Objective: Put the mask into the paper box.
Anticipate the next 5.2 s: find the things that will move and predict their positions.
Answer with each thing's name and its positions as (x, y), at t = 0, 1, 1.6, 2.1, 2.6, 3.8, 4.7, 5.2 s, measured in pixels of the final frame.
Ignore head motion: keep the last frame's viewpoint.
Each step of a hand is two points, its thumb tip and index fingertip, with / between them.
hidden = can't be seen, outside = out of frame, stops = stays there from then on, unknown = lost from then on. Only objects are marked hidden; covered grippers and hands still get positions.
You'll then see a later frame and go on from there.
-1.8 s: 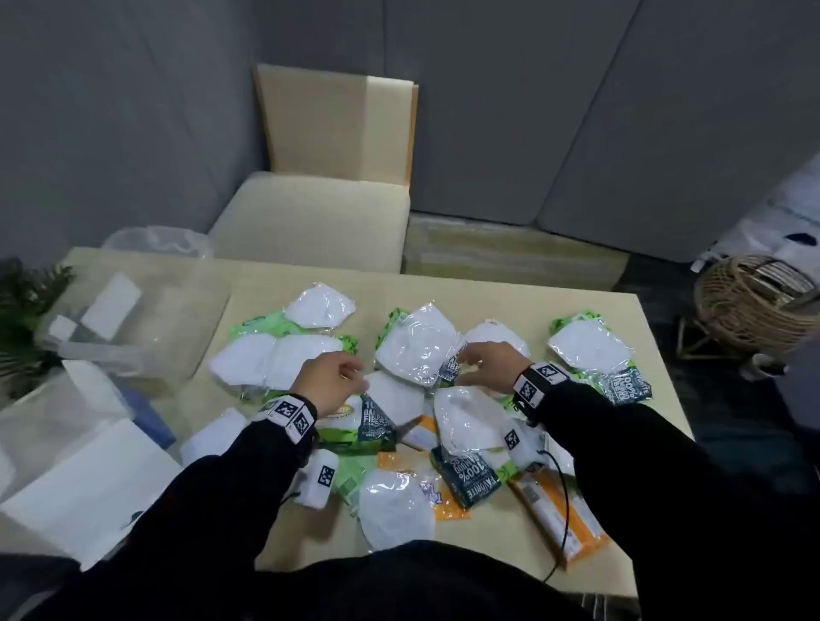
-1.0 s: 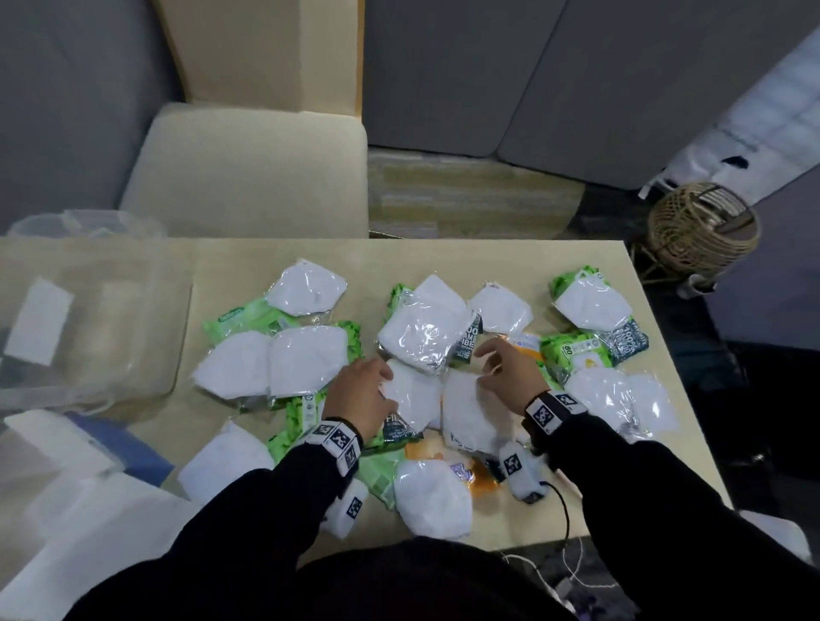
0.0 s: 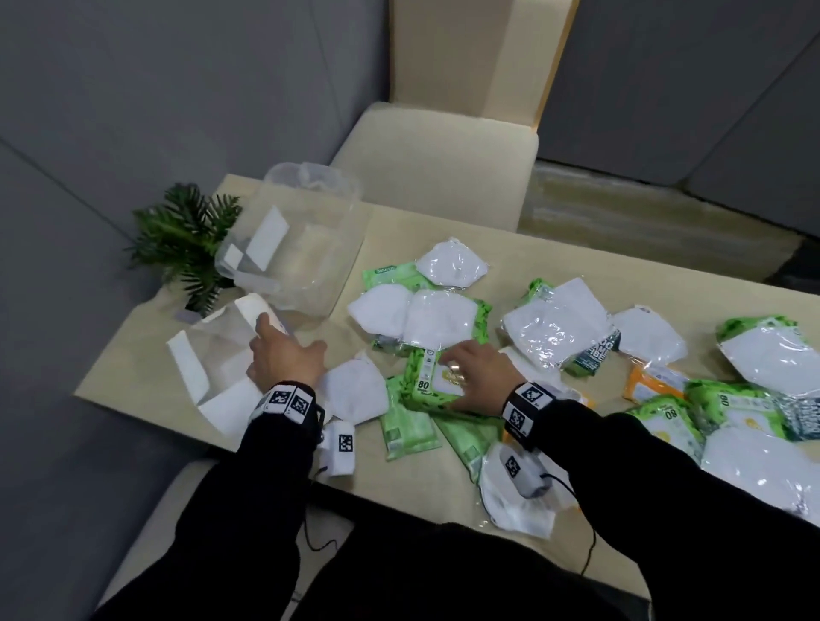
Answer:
white and blue paper box: (231, 361) (646, 334) (770, 358) (712, 345) (607, 332) (626, 345) (633, 317) (614, 324)
wrapped white mask: (648, 335) (648, 335) (648, 335) hidden hidden (639, 323) (705, 330) (699, 357)
wrapped white mask: (545, 330) (545, 330) (545, 330) (502, 325) (423, 328) (436, 319) stops
wrapped white mask: (579, 305) (579, 305) (579, 305) (539, 301) (454, 300) stops
green wet wipes pack: (564, 330) (564, 330) (564, 330) (544, 313) (484, 282) (494, 295) stops
green wet wipes pack: (445, 382) (381, 373) stops
left hand: (318, 342)/(264, 315) (564, 361)/(604, 377) (599, 410)/(608, 393) (555, 404)/(560, 378) (505, 392)/(498, 354) (584, 363)/(570, 332) (597, 263)/(589, 267) (589, 267)/(563, 250)
right hand: (446, 410)/(441, 362) (710, 330)/(754, 298) outside (816, 358)/(803, 338) (672, 309)/(653, 296) (655, 335)/(658, 322) (728, 323)/(737, 315) (723, 328)/(722, 335)

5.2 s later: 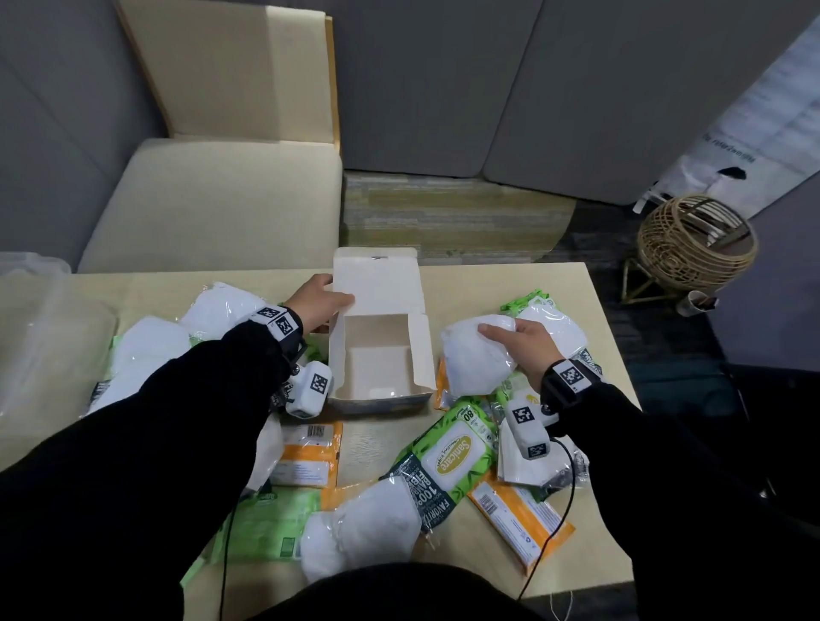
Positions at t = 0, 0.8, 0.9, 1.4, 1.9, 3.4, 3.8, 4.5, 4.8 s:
white and blue paper box: (378, 359) (396, 413) (396, 413) (396, 413) (396, 413) (396, 413) (396, 413) (392, 364) (389, 366)
wrapped white mask: (477, 355) (476, 409) (459, 417) (413, 424) (416, 415) (395, 309) (387, 342) (407, 373) (401, 381)
wrapped white mask: (528, 458) (528, 458) (528, 458) (527, 422) (455, 401) hidden hidden hidden hidden
left hand: (357, 299)/(339, 282) (453, 424)/(459, 401) (438, 427)/(444, 408) (387, 421)/(394, 407) (386, 406)/(386, 376) (430, 369)/(394, 274) (415, 344)/(384, 306) (416, 385)/(412, 353) (395, 388)/(414, 376)
right hand: (480, 327)/(483, 332) (537, 374)/(531, 376) (553, 399)/(574, 390) (541, 416)/(553, 390) (457, 364)/(442, 369) (389, 312)/(388, 283) (394, 307)/(386, 303) (414, 367)/(438, 328) (401, 356)/(430, 331)

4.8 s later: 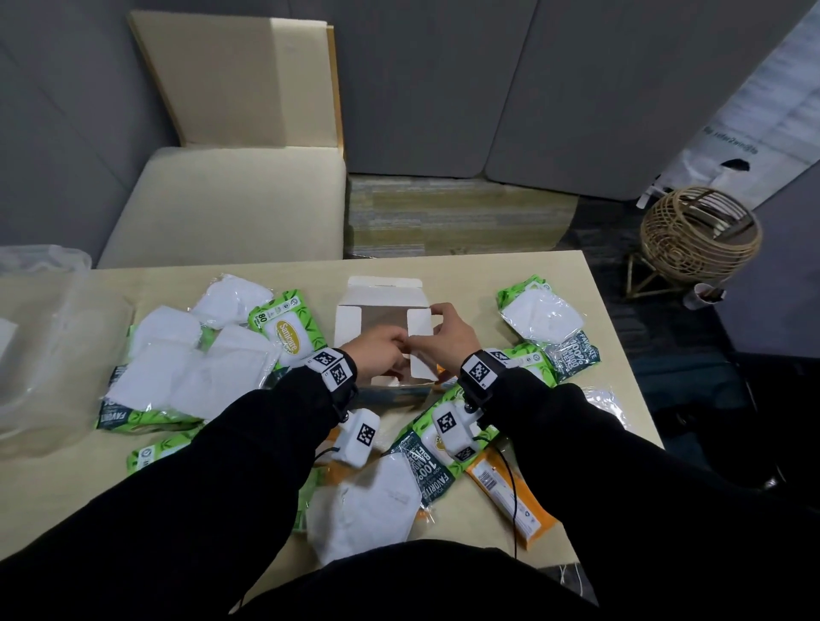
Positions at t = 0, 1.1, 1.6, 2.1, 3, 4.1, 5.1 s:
wrapped white mask: (400, 359) (414, 347) (410, 346) (410, 346) (416, 330) (413, 338) (413, 338)
wrapped white mask: (542, 314) (542, 314) (542, 314) (542, 314) (542, 314) (534, 328) (398, 419)
wrapped white mask: (381, 503) (381, 503) (381, 503) (381, 503) (381, 503) (380, 502) (395, 428)
left hand: (395, 367)/(412, 355) (410, 367)/(416, 345) (344, 343)/(344, 316) (324, 356)/(336, 343) (414, 347)/(409, 331) (366, 474)/(367, 467) (369, 375)/(373, 354)
right hand: (400, 335)/(428, 312) (417, 341)/(430, 332) (422, 343)/(435, 332) (427, 339)/(425, 331) (445, 309)/(460, 318) (541, 348)/(567, 312) (428, 380)/(422, 381)

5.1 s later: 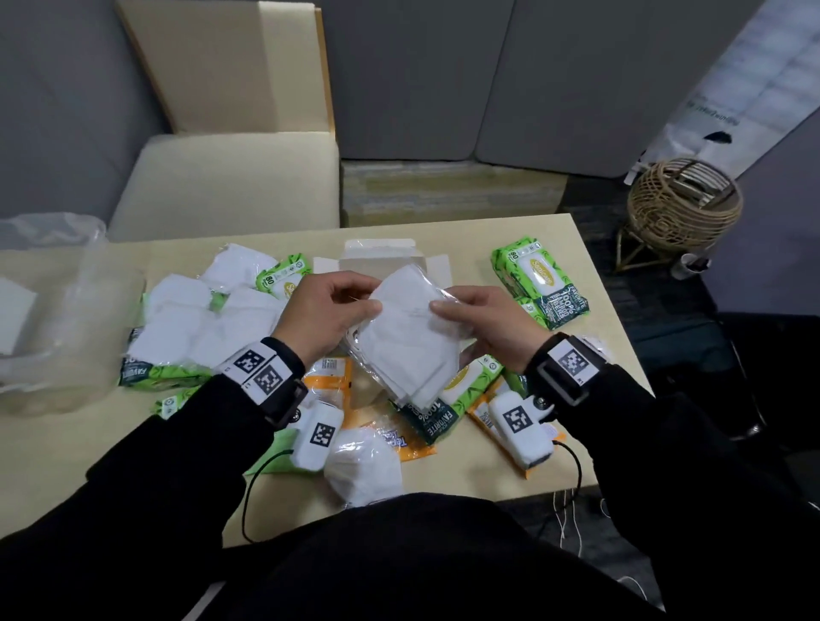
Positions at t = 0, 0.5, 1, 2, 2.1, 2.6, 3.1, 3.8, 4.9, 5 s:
white and blue paper box: (378, 262) (378, 262) (378, 262) (378, 262) (378, 262) (378, 262) (378, 262) (378, 262) (390, 298) (388, 297)
wrapped white mask: (407, 335) (434, 364) (438, 371) (296, 350) (309, 352) (360, 366) (353, 358) (387, 245) (414, 301) (416, 298)
wrapped white mask: (364, 466) (366, 472) (368, 459) (297, 373) hidden hidden hidden hidden hidden hidden
left hand: (378, 307)/(381, 287) (366, 458)/(371, 423) (355, 432)/(354, 421) (317, 342)/(314, 319) (325, 379)/(324, 348) (363, 391)/(349, 356) (362, 384)/(357, 363) (374, 259)/(363, 215) (408, 309)/(409, 306) (412, 305)/(414, 302)
right hand: (432, 306)/(426, 312) (455, 351)/(452, 339) (458, 359)/(459, 341) (352, 355)/(338, 321) (360, 360)/(347, 324) (382, 378)/(378, 351) (378, 370)/(373, 347) (413, 255)/(419, 242) (435, 304)/(444, 280) (435, 298)/(440, 271)

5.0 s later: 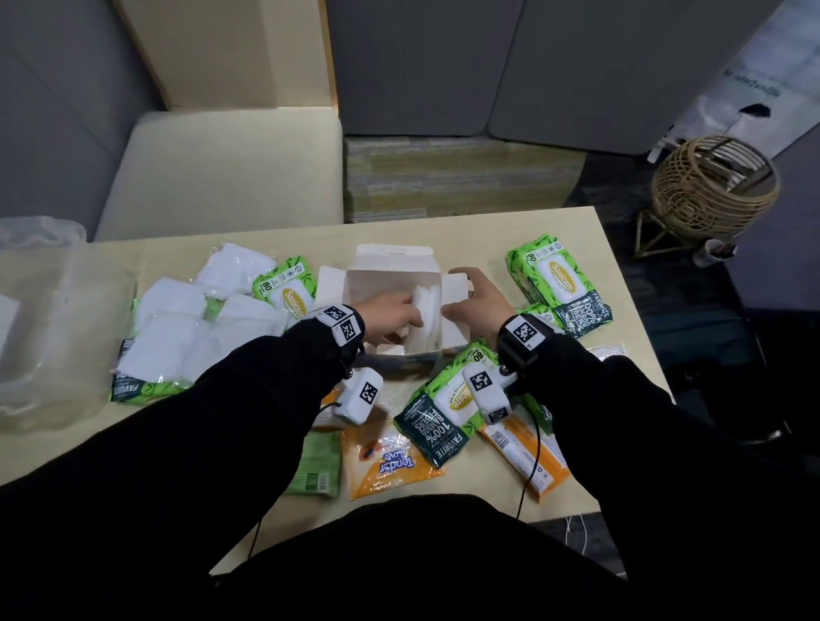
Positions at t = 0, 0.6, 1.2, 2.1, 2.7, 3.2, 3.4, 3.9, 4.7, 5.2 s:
wrapped white mask: (424, 318) (418, 309) (414, 309) (425, 300) (416, 303) (416, 305) (410, 304) (414, 306) (421, 305) (421, 305)
left hand: (420, 320)/(421, 315) (430, 310)/(414, 330) (392, 328)/(401, 316) (426, 326)/(413, 295) (421, 315)/(409, 318) (405, 299)/(396, 304) (403, 310)/(384, 293) (392, 313)/(393, 295) (220, 306)/(217, 300) (219, 382)/(194, 340)
right hand: (444, 312)/(450, 281) (422, 315)/(426, 288) (430, 296)/(445, 283) (440, 318)/(435, 300) (431, 318)/(435, 300) (431, 306)/(451, 291) (424, 310)/(449, 290) (423, 310)/(449, 286) (315, 304)/(314, 298) (276, 385)/(300, 389)

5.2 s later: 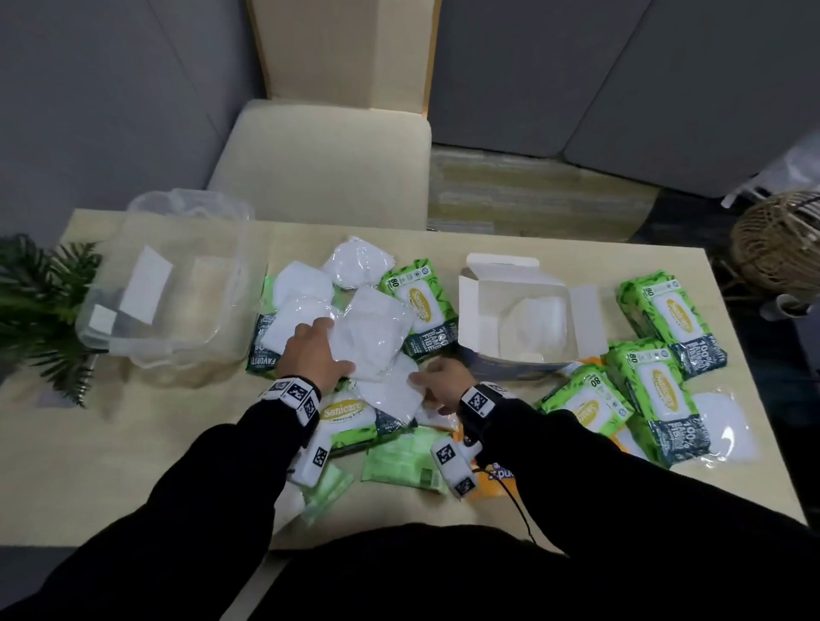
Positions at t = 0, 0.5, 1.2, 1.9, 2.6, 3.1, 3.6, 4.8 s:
wrapped white mask: (392, 388) (405, 374) (436, 360) (386, 381) (365, 378) (390, 362) (437, 355) (562, 306)
wrapped white mask: (363, 343) (352, 304) (419, 335) hidden hidden hidden hidden hidden
wrapped white mask: (288, 506) (288, 506) (288, 506) (288, 506) (226, 459) (334, 312) (398, 331) hidden
left hand: (352, 367)/(329, 324) (325, 304)/(330, 296) (416, 314)/(412, 300) (282, 393)/(276, 383) (262, 428)/(246, 425) (308, 316)/(305, 306) (374, 335)/(369, 318) (527, 308)/(513, 264)
right hand: (407, 378)/(423, 385) (432, 376)/(435, 360) (472, 331)/(474, 326) (409, 366)/(407, 352) (392, 370)/(393, 357) (413, 350)/(416, 338) (447, 361)/(456, 330) (576, 331)/(590, 295)

